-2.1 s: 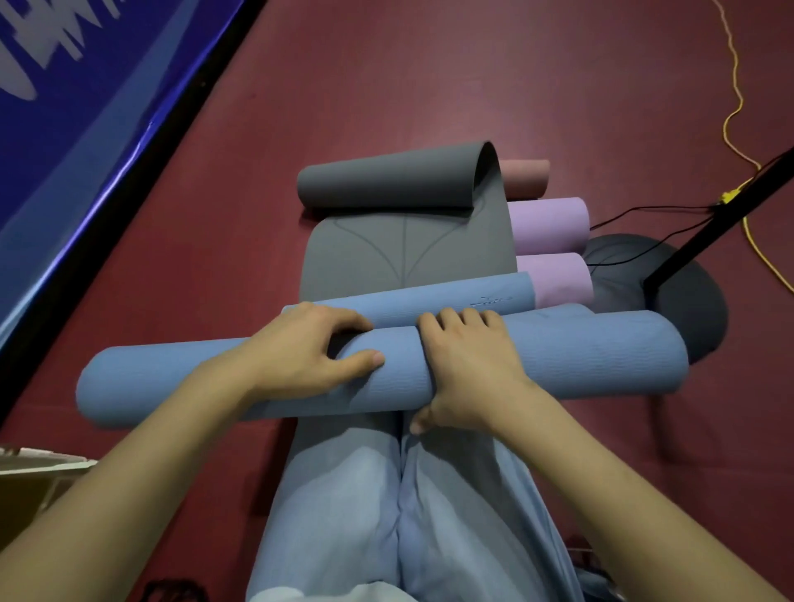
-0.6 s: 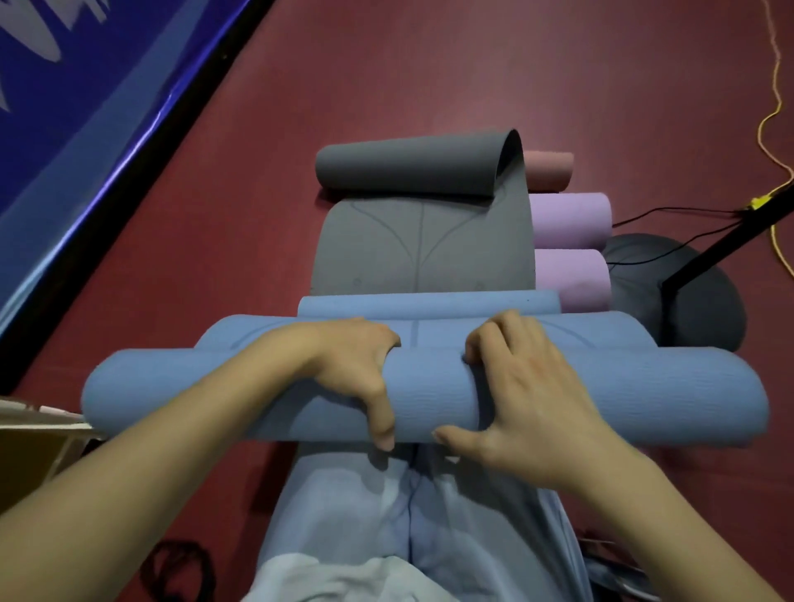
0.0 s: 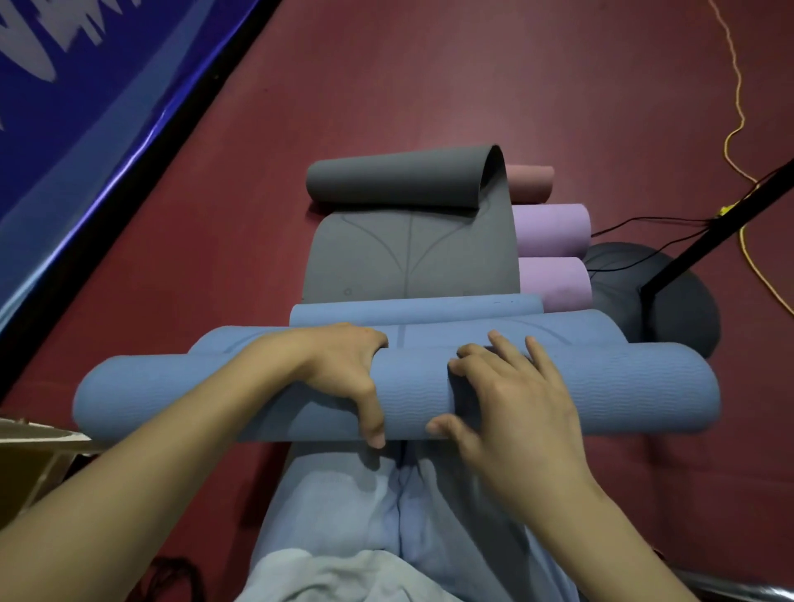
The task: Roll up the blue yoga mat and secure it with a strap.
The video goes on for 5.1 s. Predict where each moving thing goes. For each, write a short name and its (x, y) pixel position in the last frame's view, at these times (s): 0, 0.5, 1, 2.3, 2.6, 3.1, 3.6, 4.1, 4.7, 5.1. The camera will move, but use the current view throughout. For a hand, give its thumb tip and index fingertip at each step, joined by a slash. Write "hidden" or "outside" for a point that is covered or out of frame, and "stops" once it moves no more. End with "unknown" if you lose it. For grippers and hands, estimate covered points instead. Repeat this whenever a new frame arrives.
blue yoga mat: (403, 387) (400, 370) (398, 357) (405, 412) (407, 405) (396, 391) (400, 369) (402, 366) (405, 437) (413, 397)
left hand: (380, 445)/(381, 379) (380, 401)/(384, 324) (381, 402)/(368, 330) (384, 478)/(365, 407) (379, 464)/(394, 371) (396, 418)/(396, 360) (393, 444)/(375, 353) (400, 431)/(381, 351) (397, 514)/(370, 422) (399, 449)/(414, 360)
right hand: (436, 435)/(459, 387) (425, 378)/(443, 333) (437, 417)/(445, 334) (443, 474)/(436, 364) (437, 453)/(444, 382) (419, 458)/(439, 367) (412, 412)/(429, 338) (435, 428)/(425, 337) (464, 522)/(444, 421) (435, 455)/(433, 353)

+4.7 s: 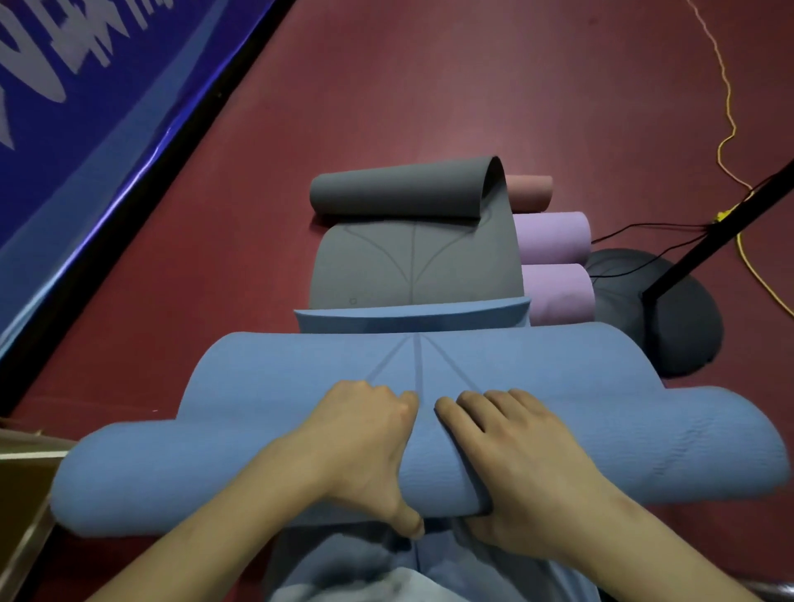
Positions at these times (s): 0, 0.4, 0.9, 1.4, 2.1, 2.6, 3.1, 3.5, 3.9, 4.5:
blue yoga mat: (424, 444) (431, 404) (420, 386) (416, 374) (414, 392) (420, 437) (419, 401) (414, 378) (415, 369) (429, 360)
left hand: (420, 520)/(390, 429) (421, 455)/(429, 368) (425, 406)/(403, 335) (405, 459)/(392, 335) (400, 452)/(384, 374) (408, 515)/(376, 427) (398, 456)/(400, 397) (405, 401)/(411, 319) (415, 383)/(396, 340) (410, 429)/(395, 335)
right hand: (485, 527)/(461, 428) (454, 461)/(448, 361) (466, 455)/(453, 350) (458, 413)/(444, 320) (471, 432)/(454, 357) (477, 489)/(453, 398) (458, 474)/(451, 341) (463, 463)/(453, 337) (461, 436)/(449, 338) (458, 419)/(454, 332)

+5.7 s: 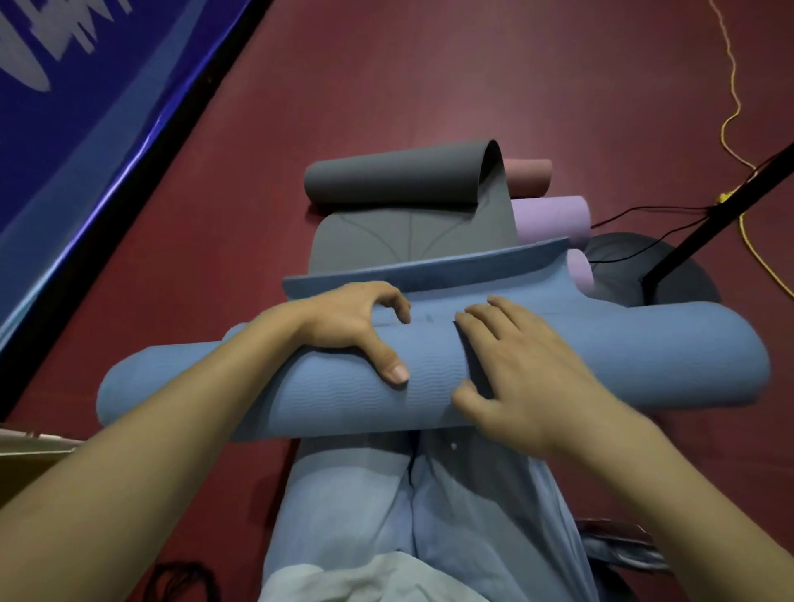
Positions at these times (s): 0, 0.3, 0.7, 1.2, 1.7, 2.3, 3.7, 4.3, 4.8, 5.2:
blue yoga mat: (432, 366) (427, 345) (418, 335) (422, 340) (436, 406) (435, 362) (449, 384) (435, 371) (431, 351) (418, 334)
left hand: (405, 378)/(412, 322) (402, 316)/(386, 298) (408, 352)/(374, 331) (399, 400)/(362, 328) (400, 467)/(387, 421) (399, 360)/(407, 312) (398, 468)/(386, 373) (397, 423)/(405, 377) (412, 355)/(404, 301) (428, 350)/(378, 323)
right hand: (458, 381)/(462, 328) (457, 335)/(462, 308) (447, 307)/(451, 311) (429, 277)/(452, 309) (426, 342)/(451, 369) (451, 301)/(481, 333) (444, 323)/(461, 335) (466, 301)/(477, 311) (467, 303)/(476, 317) (451, 267)/(470, 285)

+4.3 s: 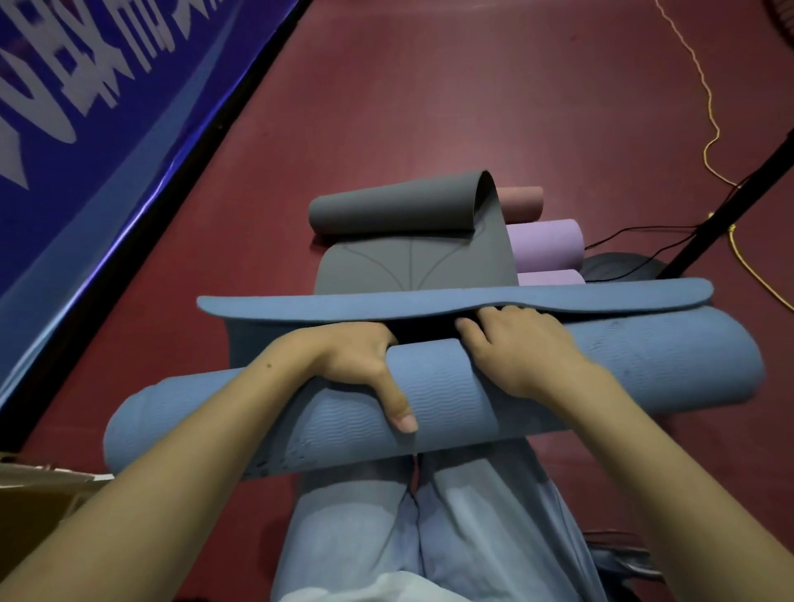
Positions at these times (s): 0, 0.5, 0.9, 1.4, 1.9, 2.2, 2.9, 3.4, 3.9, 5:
blue yoga mat: (437, 385) (432, 366) (420, 350) (449, 416) (433, 364) (429, 345) (200, 201) (275, 409) (268, 429) (200, 464)
left hand: (402, 433)/(409, 391) (413, 369)/(406, 320) (429, 364)/(382, 342) (417, 457)/(401, 404) (397, 311)/(383, 300) (395, 391)/(378, 405) (262, 310)/(217, 279) (283, 442)/(233, 360) (290, 432)/(220, 370) (238, 434)/(140, 393)
right hand: (463, 318)/(474, 328) (463, 319)/(473, 334) (447, 287)/(467, 303) (448, 333)/(479, 351) (445, 446)/(424, 322) (427, 396)/(416, 299) (263, 311)/(273, 164) (282, 440)/(269, 315) (224, 420)/(176, 319) (140, 478)/(119, 398)

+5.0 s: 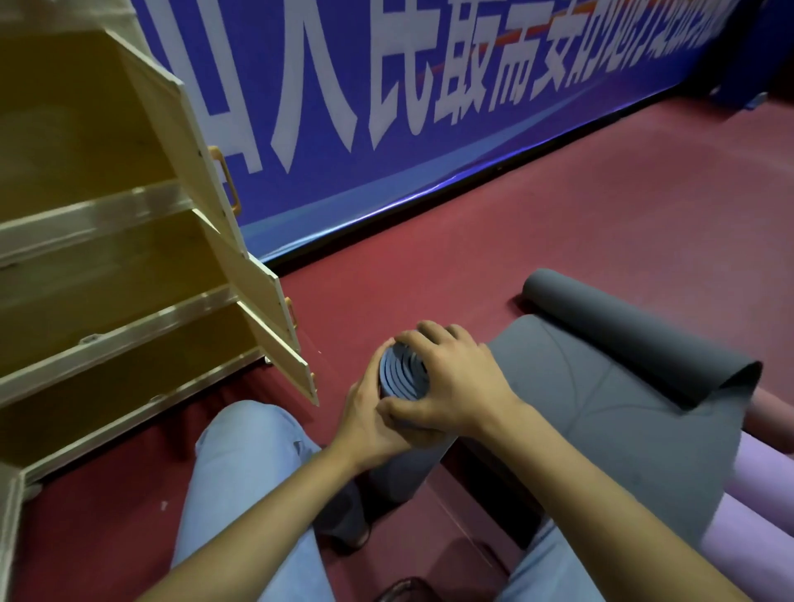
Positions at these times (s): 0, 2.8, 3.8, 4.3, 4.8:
blue yoga mat: (407, 422) (230, 362) (318, 395) stops
black cord strap: hidden (242, 502) (190, 379) (195, 414) (219, 412)
left hand: (436, 422)/(402, 341) (234, 489)/(223, 494) (170, 370)/(151, 380) (217, 370)/(243, 364) (251, 391)/(219, 364)
right hand: (383, 402)/(398, 337) (197, 381)/(210, 328) (264, 401)/(275, 322) (223, 389)/(234, 326) (274, 384)/(265, 359)

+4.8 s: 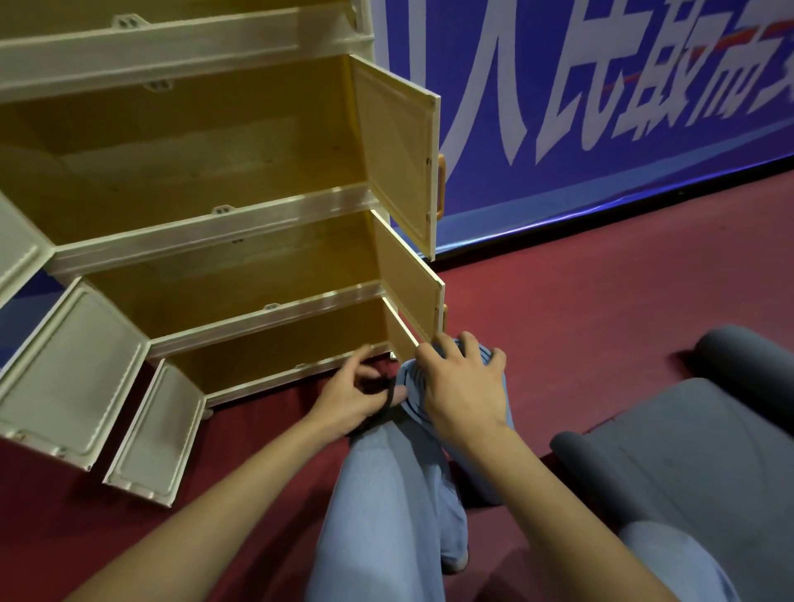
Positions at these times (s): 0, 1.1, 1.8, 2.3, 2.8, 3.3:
blue yoga mat: (465, 416) (461, 415) (463, 423) (501, 431) (546, 444) (546, 444)
black cord strap: (378, 403) (309, 398) (348, 441) (428, 431) (544, 418) (563, 406)
left hand: (410, 392)/(381, 357) (245, 393)/(247, 398) (293, 404)/(265, 405) (448, 383)/(451, 377) (502, 397)/(502, 383) (501, 363)/(514, 385)
right hand: (430, 391)/(426, 364) (405, 409)/(432, 368) (408, 422)/(434, 383) (483, 403)/(490, 394) (600, 455)/(616, 423) (630, 456)/(613, 424)

